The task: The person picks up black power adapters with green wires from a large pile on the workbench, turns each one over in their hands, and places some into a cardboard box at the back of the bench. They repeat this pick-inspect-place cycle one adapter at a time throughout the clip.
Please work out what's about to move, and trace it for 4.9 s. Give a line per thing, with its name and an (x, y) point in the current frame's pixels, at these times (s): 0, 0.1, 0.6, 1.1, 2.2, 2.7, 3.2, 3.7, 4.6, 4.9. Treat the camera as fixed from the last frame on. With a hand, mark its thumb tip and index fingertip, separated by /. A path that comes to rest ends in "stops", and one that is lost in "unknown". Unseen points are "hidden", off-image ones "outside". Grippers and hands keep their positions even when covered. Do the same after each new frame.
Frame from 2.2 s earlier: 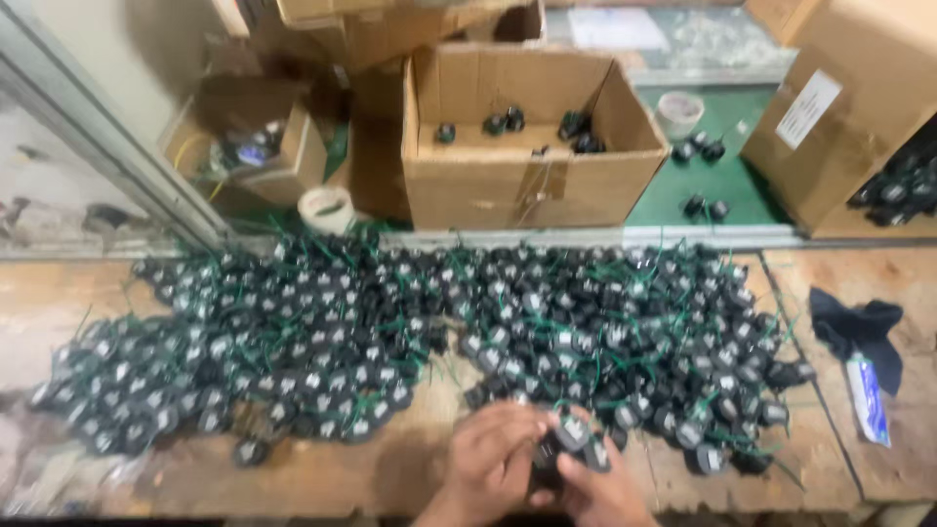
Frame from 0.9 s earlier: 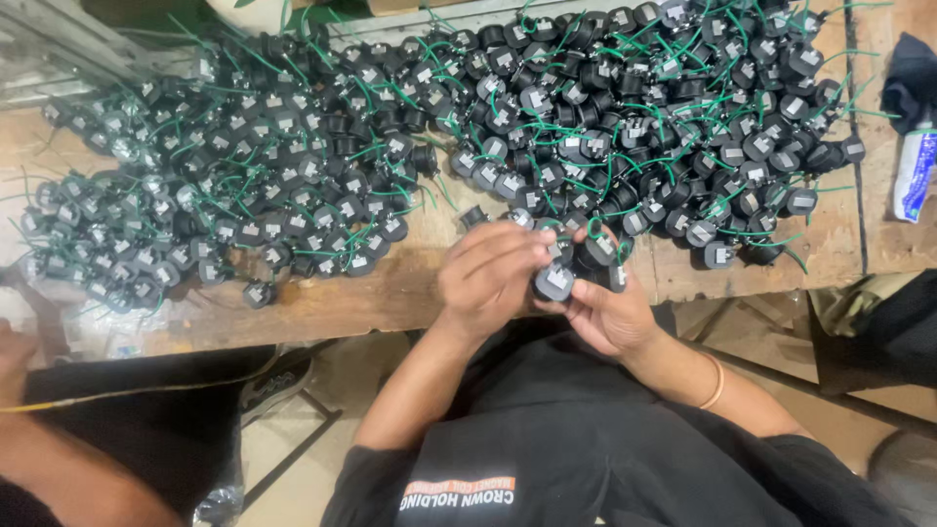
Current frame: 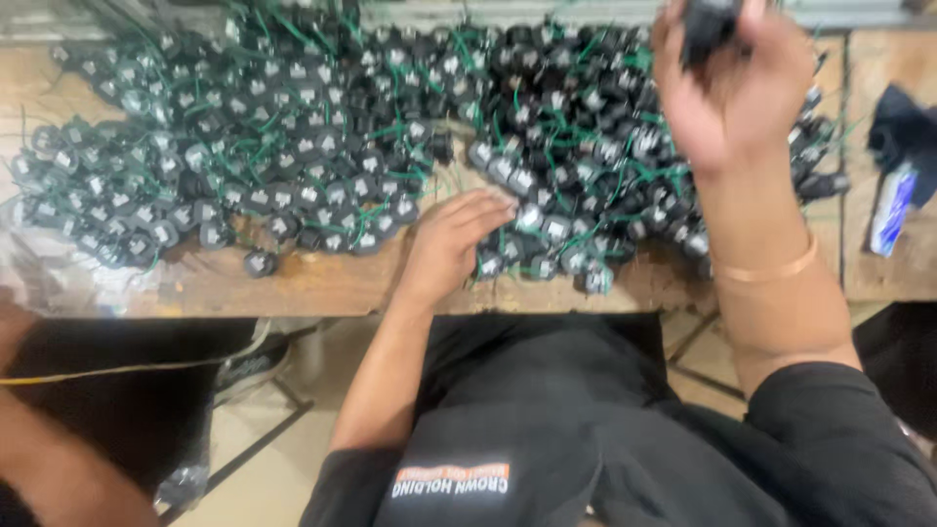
black adapter with green wire: hidden hidden (483, 252) (571, 302) (588, 312) (590, 328) (595, 305) (595, 320) (601, 317) (611, 317)
black adapter with green wire: hidden hidden hidden hidden (493, 208) (493, 208) (485, 202) (569, 312) hidden hidden
black adapter with green wire: hidden hidden hidden (495, 244) (495, 244) (495, 244) (495, 244) (495, 244) (563, 299) (584, 302)
left hand: (475, 236)/(508, 216) (475, 227)/(498, 213) (459, 236)/(465, 235) (562, 317)/(553, 300) (579, 305)/(582, 288) (586, 328)/(553, 313) (497, 200)/(488, 183) (559, 309)/(561, 292) (535, 278)/(549, 269) (563, 302)/(569, 288)

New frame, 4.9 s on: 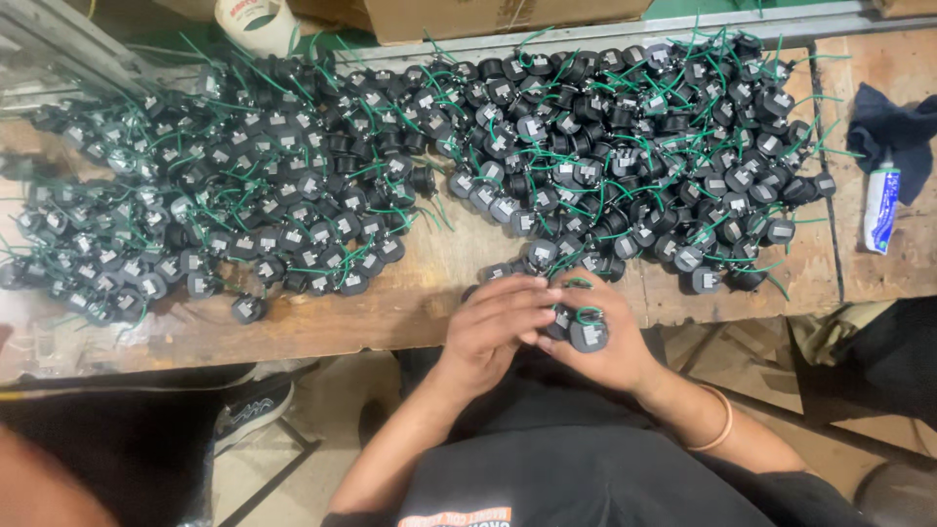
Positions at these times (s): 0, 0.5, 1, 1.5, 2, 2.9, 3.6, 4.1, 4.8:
black adapter with green wire: (589, 334) (592, 310) hidden hidden hidden hidden hidden hidden hidden
black adapter with green wire: (558, 322) (545, 304) hidden hidden hidden hidden hidden hidden hidden
black adapter with green wire: hidden hidden (423, 279) (540, 308) (581, 330) (551, 312) (571, 306) (587, 285) (600, 276)
black adapter with green wire: hidden hidden hidden hidden (532, 290) (519, 280) (549, 300) (549, 310) (565, 298)
left hand: (538, 324)/(542, 310) (489, 313)/(488, 306) (426, 288)/(436, 266) (527, 306)/(523, 293) (472, 308)/(496, 299) (539, 271)/(524, 253) (537, 277)/(554, 274) (550, 293)/(528, 275) (558, 273)/(548, 255)
right hand: (549, 339)/(553, 293) (549, 307)/(559, 263) unknown

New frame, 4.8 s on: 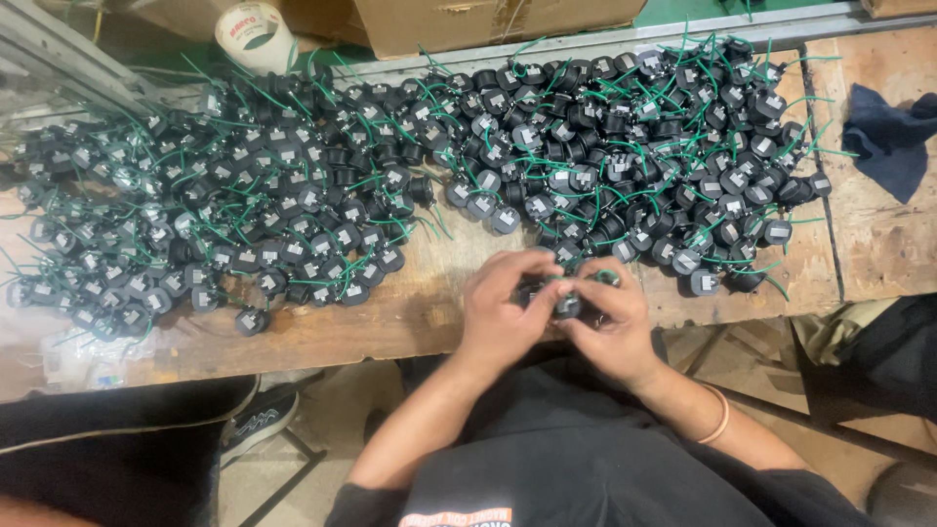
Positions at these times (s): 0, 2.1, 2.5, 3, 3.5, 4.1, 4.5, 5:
black adapter with green wire: (504, 220) (504, 224) (540, 308) (567, 319) (571, 317) hidden hidden hidden
black adapter with green wire: (482, 205) (482, 205) (482, 205) (482, 205) (473, 206) (562, 318) (561, 317) (578, 312)
black adapter with green wire: (458, 193) (458, 193) (458, 193) (458, 193) (458, 193) (458, 193) (458, 193) (476, 208)
left hand: (559, 280)/(548, 262) (530, 246)/(504, 205) (537, 287)/(546, 290) (560, 319)/(550, 313) (500, 217)/(488, 208) (551, 305)/(564, 288) (558, 295)/(534, 292) (498, 225)/(460, 209)
right hand: (560, 322)/(567, 287) (513, 120)/(499, 81) (584, 315)/(590, 247) (557, 336)/(554, 305) (548, 322)/(555, 291) (554, 333)/(552, 297) (554, 326)/(556, 296) (558, 314)/(542, 295)

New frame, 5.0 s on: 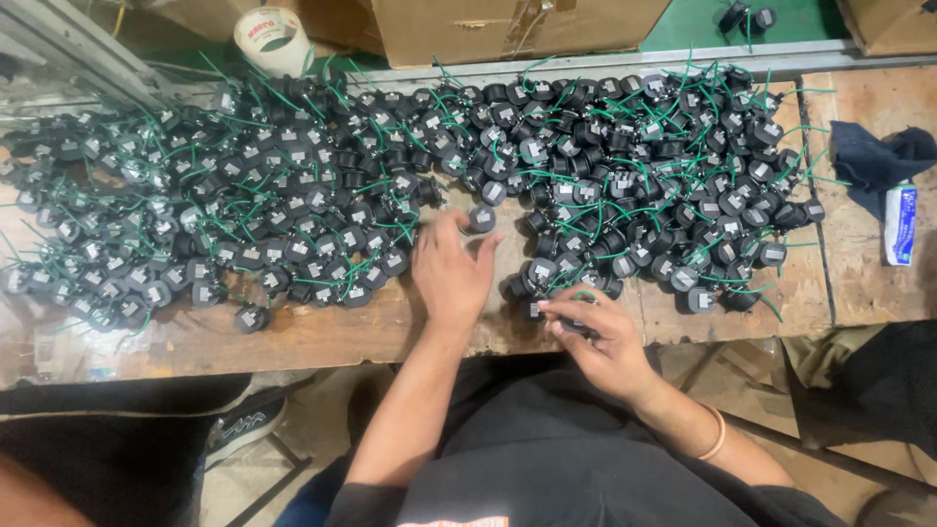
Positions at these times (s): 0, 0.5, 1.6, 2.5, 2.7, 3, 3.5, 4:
black adapter with green wire: (480, 218) (508, 266) (592, 339) (592, 352) (626, 321) (620, 313) (610, 338) (626, 291)
black adapter with green wire: (429, 192) (429, 192) (467, 232) (558, 334) (601, 301) (596, 286) (586, 322) (593, 302)
black adapter with green wire: hidden hidden hidden hidden (467, 189) (536, 303) (551, 336) (586, 325)
left hand: (500, 236)/(464, 219) (495, 259)/(506, 256) (461, 240)/(483, 216) (516, 278)/(512, 267) (485, 190)/(472, 166) (522, 266)/(526, 255) (562, 324)/(536, 314) (474, 169)/(478, 155)
right hand: (557, 326)/(541, 307) (553, 332)/(554, 289) (548, 352)/(574, 329) (557, 349)/(563, 311) (585, 325)/(588, 289) (593, 325)/(597, 272) (570, 340)/(581, 306) (633, 303)/(605, 270)

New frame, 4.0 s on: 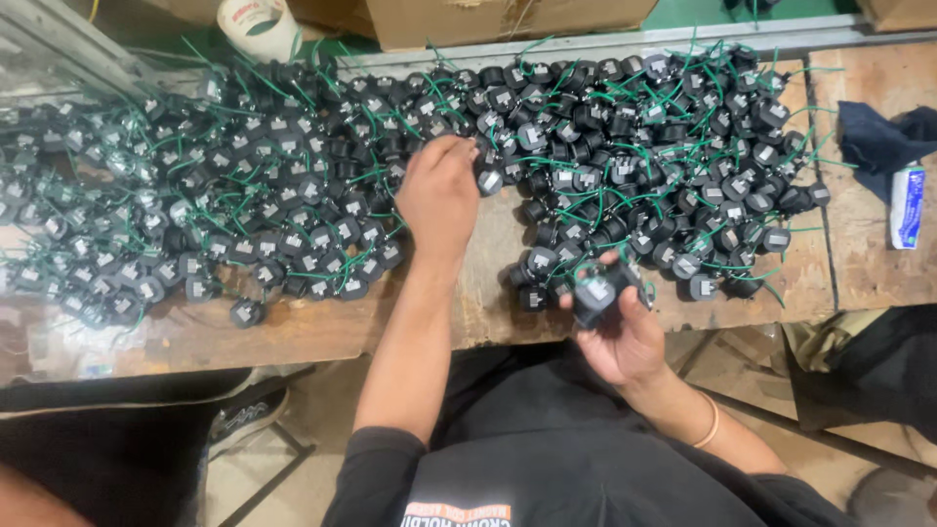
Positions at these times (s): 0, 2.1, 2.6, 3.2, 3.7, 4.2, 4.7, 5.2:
black adapter with green wire: (490, 180) (478, 187) (528, 258) (558, 324) (572, 318) (581, 309) hidden hidden
black adapter with green wire: hidden hidden (479, 186) (479, 186) (479, 186) (489, 226) (564, 332) (567, 334)
left hand: (469, 156)/(474, 141) (496, 212)/(493, 179) (523, 268)/(530, 232) (540, 301)/(551, 286) (560, 295)/(547, 288) (507, 238)/(513, 228) (569, 333)/(544, 318) (575, 218)/(567, 204)
right hand: (633, 293)/(605, 258) (547, 183)/(554, 147) (572, 324)/(568, 251) (547, 345)/(549, 307) (552, 319)/(577, 299) (554, 323)/(568, 261) (548, 352)/(541, 325) (554, 352)/(546, 319)

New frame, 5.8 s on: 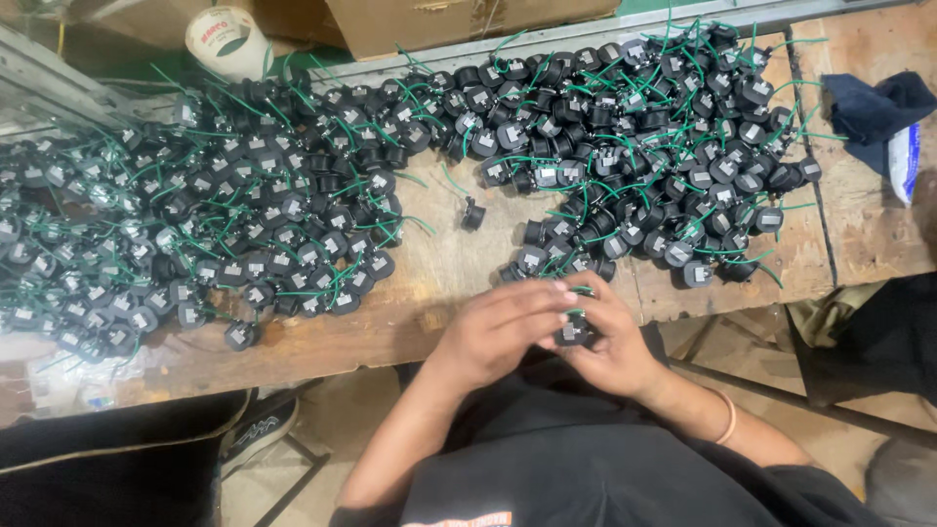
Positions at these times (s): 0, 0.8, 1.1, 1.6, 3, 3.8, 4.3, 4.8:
black adapter with green wire: (574, 331) (613, 309) (613, 311) hidden hidden hidden hidden hidden
black adapter with green wire: (473, 215) (484, 245) (524, 264) (563, 339) (604, 298) (568, 320) hidden hidden
black adapter with green wire: hidden hidden hidden hidden hidden hidden (505, 310) (473, 314)
left hand: (561, 336)/(562, 317) (501, 241)/(497, 213) (507, 276)/(518, 249) (552, 308)/(563, 296) (439, 277)/(443, 263) (540, 341)/(511, 335) (479, 301)/(466, 288) (460, 313)/(456, 308)
right hand: (552, 345)/(548, 313) (570, 314)/(575, 276) (576, 316)/(574, 268) (532, 349)/(535, 310) (607, 323)/(591, 277) (563, 346)/(556, 313) (597, 19)/outside (503, 146)/(502, 129)

